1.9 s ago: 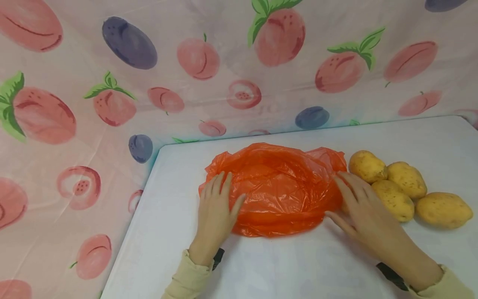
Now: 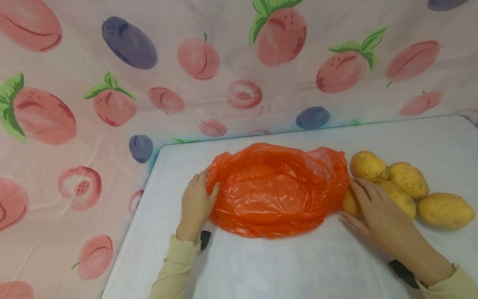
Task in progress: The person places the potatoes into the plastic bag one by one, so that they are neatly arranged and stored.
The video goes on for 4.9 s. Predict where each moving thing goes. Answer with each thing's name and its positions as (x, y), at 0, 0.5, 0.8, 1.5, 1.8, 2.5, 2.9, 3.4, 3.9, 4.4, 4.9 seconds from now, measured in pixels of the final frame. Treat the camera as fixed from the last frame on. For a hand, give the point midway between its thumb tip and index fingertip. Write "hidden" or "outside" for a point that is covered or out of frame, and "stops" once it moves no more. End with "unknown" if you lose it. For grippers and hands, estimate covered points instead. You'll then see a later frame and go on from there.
small yellow potato: (353, 199) (353, 199) (353, 199) (353, 197) (354, 197) (356, 190) (358, 185) (359, 183) (358, 180) (348, 176) (335, 174)
right hand: (345, 199) (346, 199) (347, 199) (347, 198) (348, 198) (355, 194) (360, 191) (362, 185) (364, 181) (354, 177) (341, 174)

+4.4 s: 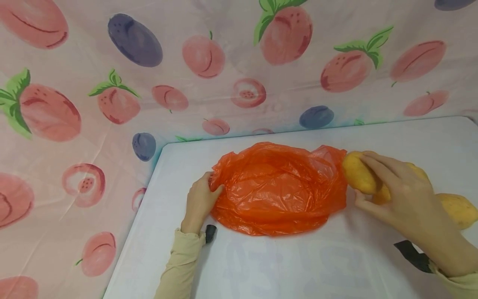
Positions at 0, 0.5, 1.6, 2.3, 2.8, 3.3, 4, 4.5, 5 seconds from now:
small yellow potato: (361, 173) (349, 170) (316, 172) (299, 171) (288, 171) (281, 170) (271, 170) (267, 168) (264, 166)
right hand: (359, 176) (347, 173) (314, 174) (297, 172) (287, 173) (278, 173) (270, 175) (265, 173) (264, 170)

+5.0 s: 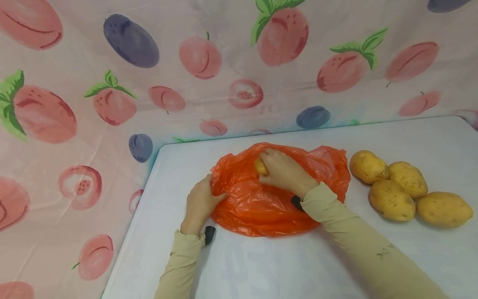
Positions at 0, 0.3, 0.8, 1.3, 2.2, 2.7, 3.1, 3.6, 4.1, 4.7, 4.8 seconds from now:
right hand: (262, 171) (261, 167) (260, 163) (257, 164) (257, 160) (255, 161) (256, 162) (260, 164) (265, 164) (273, 167) (275, 167)

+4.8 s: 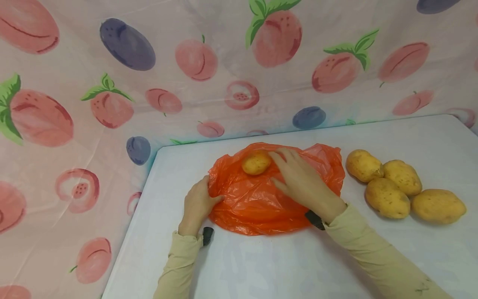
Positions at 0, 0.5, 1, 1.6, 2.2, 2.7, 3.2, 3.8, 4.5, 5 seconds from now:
right hand: (272, 168) (280, 171) (288, 173) (299, 173) (313, 174) (325, 173) (338, 174) (352, 176) (368, 184) (371, 187)

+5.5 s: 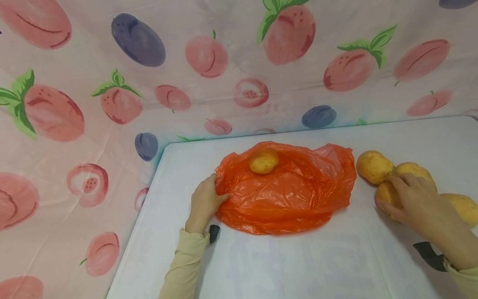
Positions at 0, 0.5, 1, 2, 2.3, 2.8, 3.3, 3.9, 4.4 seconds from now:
large yellow potato: (393, 199) (393, 198) (390, 196) (382, 181) (380, 177) (377, 169) (370, 162) (360, 156) (349, 154)
right hand: (384, 192) (385, 194) (382, 192) (377, 179) (374, 175) (372, 167) (364, 161) (354, 156) (343, 154)

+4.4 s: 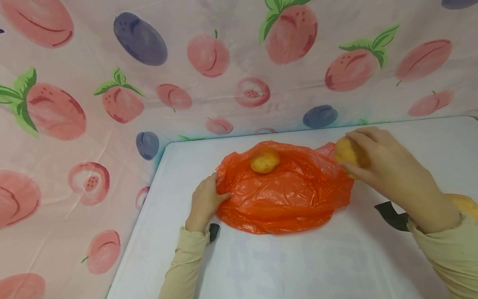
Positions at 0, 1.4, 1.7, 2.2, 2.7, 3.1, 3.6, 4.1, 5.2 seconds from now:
large yellow potato: (351, 154) (310, 160) (301, 162) (289, 167) (280, 171) (273, 173) (264, 176) (255, 179) (246, 180)
right hand: (344, 154) (303, 158) (296, 160) (284, 165) (274, 168) (267, 171) (257, 175) (249, 177) (241, 177)

